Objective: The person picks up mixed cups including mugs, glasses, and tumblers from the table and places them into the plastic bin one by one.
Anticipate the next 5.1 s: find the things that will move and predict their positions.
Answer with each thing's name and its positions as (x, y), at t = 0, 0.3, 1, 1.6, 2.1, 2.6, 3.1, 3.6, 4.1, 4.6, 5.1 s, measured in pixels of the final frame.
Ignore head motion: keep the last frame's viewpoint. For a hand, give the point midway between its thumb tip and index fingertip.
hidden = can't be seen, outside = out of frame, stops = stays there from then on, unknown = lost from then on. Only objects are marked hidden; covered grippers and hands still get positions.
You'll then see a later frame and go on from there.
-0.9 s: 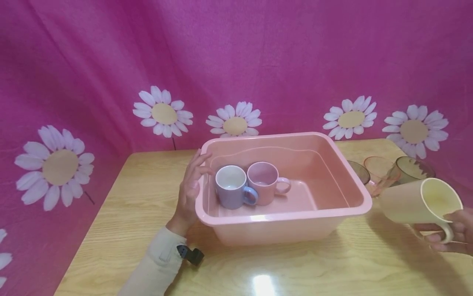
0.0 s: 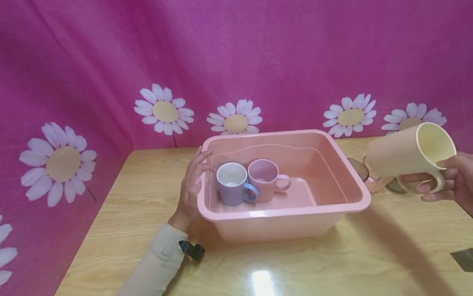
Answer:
yellow mug: (411, 151) (403, 134) (360, 118) (322, 125) (310, 136) (304, 146) (303, 152) (303, 156) (300, 155) (295, 161) (294, 166)
right hand: (419, 159) (410, 142) (364, 126) (334, 133) (324, 139) (315, 145) (312, 150) (311, 151) (309, 152) (299, 157) (296, 160)

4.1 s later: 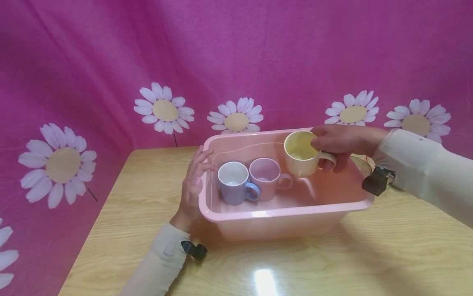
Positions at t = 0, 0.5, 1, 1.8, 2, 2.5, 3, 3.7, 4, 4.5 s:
yellow mug: (302, 154) (297, 160) (296, 165) (294, 171) (295, 172) (294, 173) (294, 174) stops
right hand: (311, 150) (301, 155) (298, 158) (301, 167) (301, 168) (300, 167) (296, 167) (293, 163) (294, 157) (297, 151)

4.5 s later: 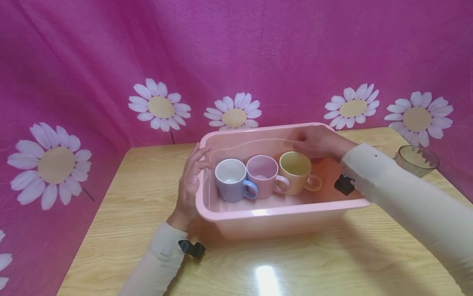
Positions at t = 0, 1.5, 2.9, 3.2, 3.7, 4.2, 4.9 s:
right hand: (296, 148) (291, 135) (319, 120) (337, 120) (362, 126) (366, 134) (364, 147)

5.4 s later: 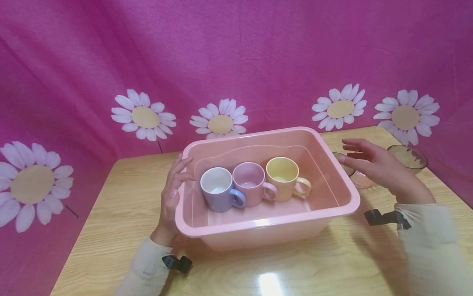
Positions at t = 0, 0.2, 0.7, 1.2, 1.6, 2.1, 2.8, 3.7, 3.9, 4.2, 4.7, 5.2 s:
smoky gray transparent tumbler: (344, 165) (344, 165) (341, 163) (341, 162) (341, 162) (341, 163) (340, 157) (351, 149) (354, 147) (358, 145) (366, 137) (371, 130)
right hand: (340, 150) (334, 152) (332, 157) (333, 157) (334, 159) (333, 160) (339, 152) (352, 140) (354, 137) (359, 135) (368, 131) (375, 125)

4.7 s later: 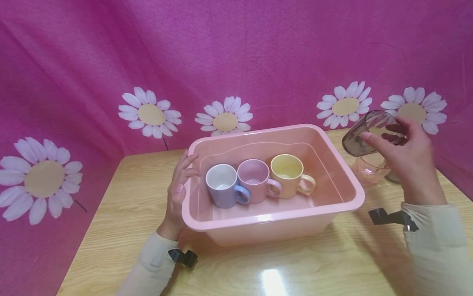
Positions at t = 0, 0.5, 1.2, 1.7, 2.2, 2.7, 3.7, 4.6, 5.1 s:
smoky gray transparent tumbler: (372, 134) (377, 127) (372, 123) (356, 128) (333, 138) (321, 145) (296, 158) (256, 172) (247, 174)
right hand: (374, 129) (381, 123) (382, 123) (366, 129) (343, 138) (330, 144) (299, 156) (254, 170) (245, 171)

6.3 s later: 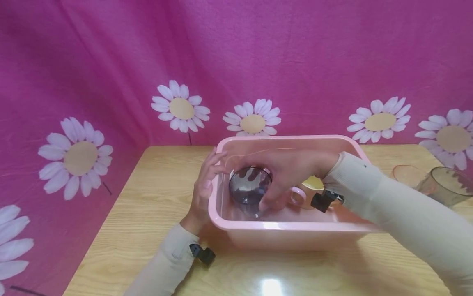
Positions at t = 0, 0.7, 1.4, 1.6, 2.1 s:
smoky gray transparent tumbler: (250, 190) (249, 199) stops

